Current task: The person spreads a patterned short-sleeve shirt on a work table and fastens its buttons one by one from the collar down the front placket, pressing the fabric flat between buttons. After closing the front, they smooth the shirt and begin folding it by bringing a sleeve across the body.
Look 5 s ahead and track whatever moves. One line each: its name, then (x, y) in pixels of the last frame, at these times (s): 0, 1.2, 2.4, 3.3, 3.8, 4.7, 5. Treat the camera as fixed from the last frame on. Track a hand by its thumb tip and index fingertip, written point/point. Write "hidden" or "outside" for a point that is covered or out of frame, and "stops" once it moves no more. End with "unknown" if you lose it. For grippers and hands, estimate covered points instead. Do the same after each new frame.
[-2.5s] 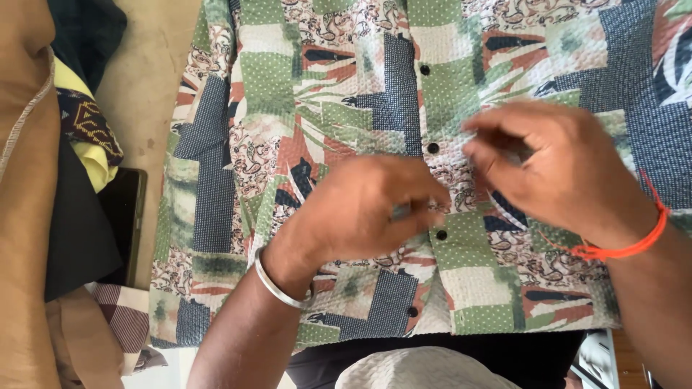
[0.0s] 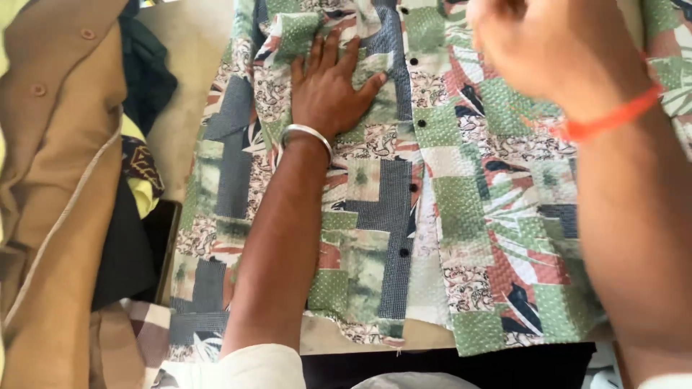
green patchwork-print shirt: (411, 97) (428, 88) (419, 101) (419, 102) (420, 103) (416, 109) (416, 109)
left hand: (381, 75)/(357, 36) (427, 204)/(427, 182) (422, 193)/(423, 183) (425, 196)/(426, 188) (424, 196)/(424, 187) (428, 201)/(426, 190) (430, 205)/(429, 191)
right hand: (479, 35)/(480, 42) (442, 194)/(464, 195) (446, 205)/(461, 189) (441, 216)/(462, 187) (464, 197)/(469, 188) (462, 211)/(460, 207) (456, 214)/(450, 207)

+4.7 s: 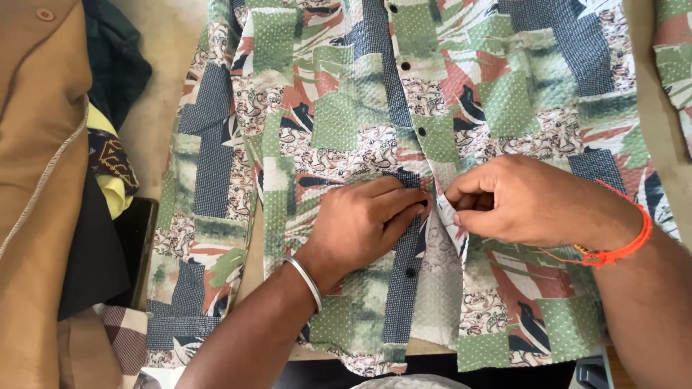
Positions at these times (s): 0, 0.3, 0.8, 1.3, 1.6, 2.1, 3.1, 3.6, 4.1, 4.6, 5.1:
left hand: (421, 210)/(420, 198) (423, 214)/(423, 199) (419, 216)/(422, 201) (424, 219)/(432, 194) (426, 216)/(418, 201) (424, 211)/(413, 199) (426, 216)/(420, 202) (420, 214)/(425, 201) (422, 217)/(426, 209) (414, 210)/(417, 200) (414, 221)/(419, 215)
right hand: (457, 221)/(454, 215) (450, 224)/(444, 216) (446, 219)/(445, 230) (436, 214)/(443, 220) (433, 211)/(439, 216) (425, 201)/(431, 207) (431, 204)/(435, 206) (433, 205)/(436, 207) stops

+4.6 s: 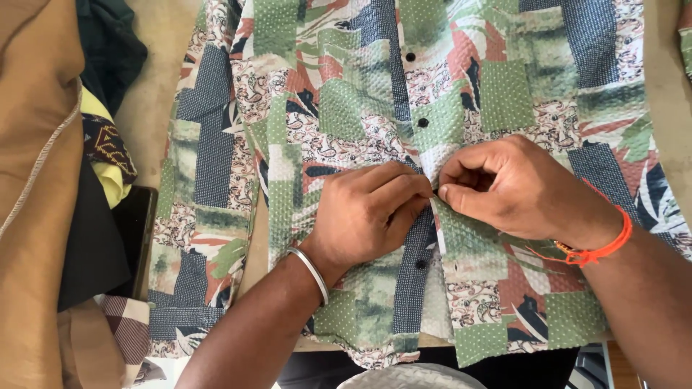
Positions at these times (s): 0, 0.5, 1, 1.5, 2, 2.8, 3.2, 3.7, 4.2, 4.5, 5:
left hand: (422, 202)/(425, 191) (422, 212)/(428, 207) (414, 284)/(410, 271) (415, 284)/(413, 272) (420, 283)/(424, 274) (423, 280)/(413, 271) (429, 283)/(421, 278) (430, 280)/(433, 272) (429, 281)/(432, 270) (428, 283)/(432, 271) (438, 276)/(438, 255)
right hand: (446, 195)/(449, 200) (445, 199)/(446, 202) (456, 273)/(509, 256) (439, 286)/(477, 273) (461, 300)/(508, 274) (479, 301)/(501, 288) (470, 284)/(497, 279) (484, 267)/(504, 263) (479, 272)/(502, 265) (482, 266)/(503, 264) (463, 264)/(489, 267)

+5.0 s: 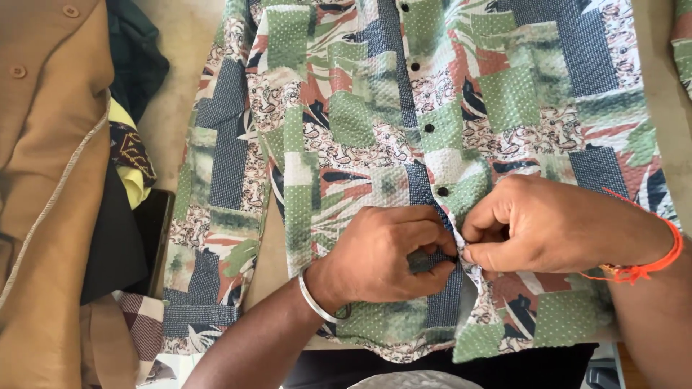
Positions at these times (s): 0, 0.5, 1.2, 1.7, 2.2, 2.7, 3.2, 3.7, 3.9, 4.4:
left hand: (446, 272)/(445, 252) (443, 266)/(444, 254) (444, 261)/(460, 248) (449, 258)/(459, 219) (451, 254)/(444, 230) (453, 264)/(448, 246) (451, 265)/(451, 249) (452, 254)/(457, 230) (450, 253)/(451, 237) (451, 245)/(447, 228)
right hand: (469, 261)/(494, 266) (476, 252)/(502, 255) (469, 241)/(487, 262) (479, 247)/(475, 261) (459, 256)/(471, 256) (475, 250)/(486, 257) (479, 252)/(488, 264) (459, 248)/(469, 249) (460, 248)/(477, 251) (457, 243)/(460, 237)

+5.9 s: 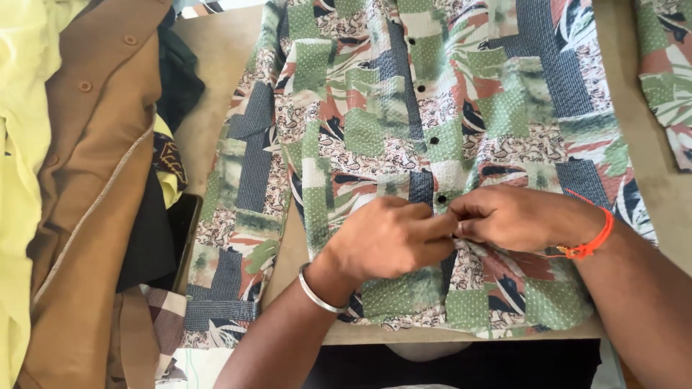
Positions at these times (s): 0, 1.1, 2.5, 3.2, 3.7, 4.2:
green patchwork-print shirt: (428, 119) (427, 107) (524, 221) (479, 333) (515, 163) (511, 211)
left hand: (435, 250)/(444, 244) (318, 125)/(292, 88) (293, 348)/(313, 309) (218, 279)/(203, 254) (321, 223)/(239, 148) (233, 323)/(226, 307)
right hand: (456, 232)/(459, 238) (435, 167)/(451, 112) unknown

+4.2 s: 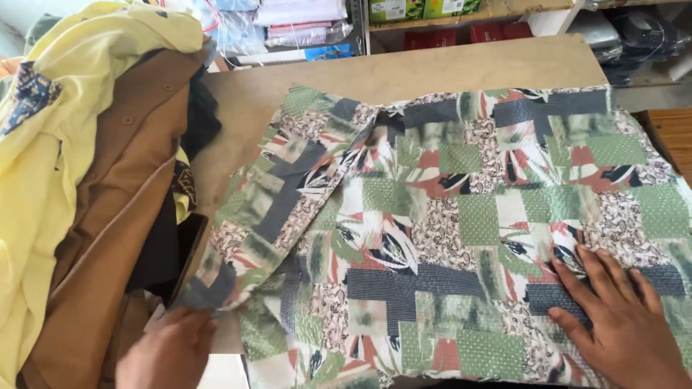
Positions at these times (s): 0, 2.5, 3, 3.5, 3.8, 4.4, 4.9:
green patchwork-print shirt: (460, 243) (446, 233) (453, 231) (430, 264) (435, 244) (416, 177) (418, 189)
right hand: (556, 313)/(563, 264) (559, 301)/(571, 257) (561, 300)/(574, 252) (603, 286)/(628, 252) (588, 244)/(618, 210) (545, 176)/(579, 137) (567, 169)/(592, 140)

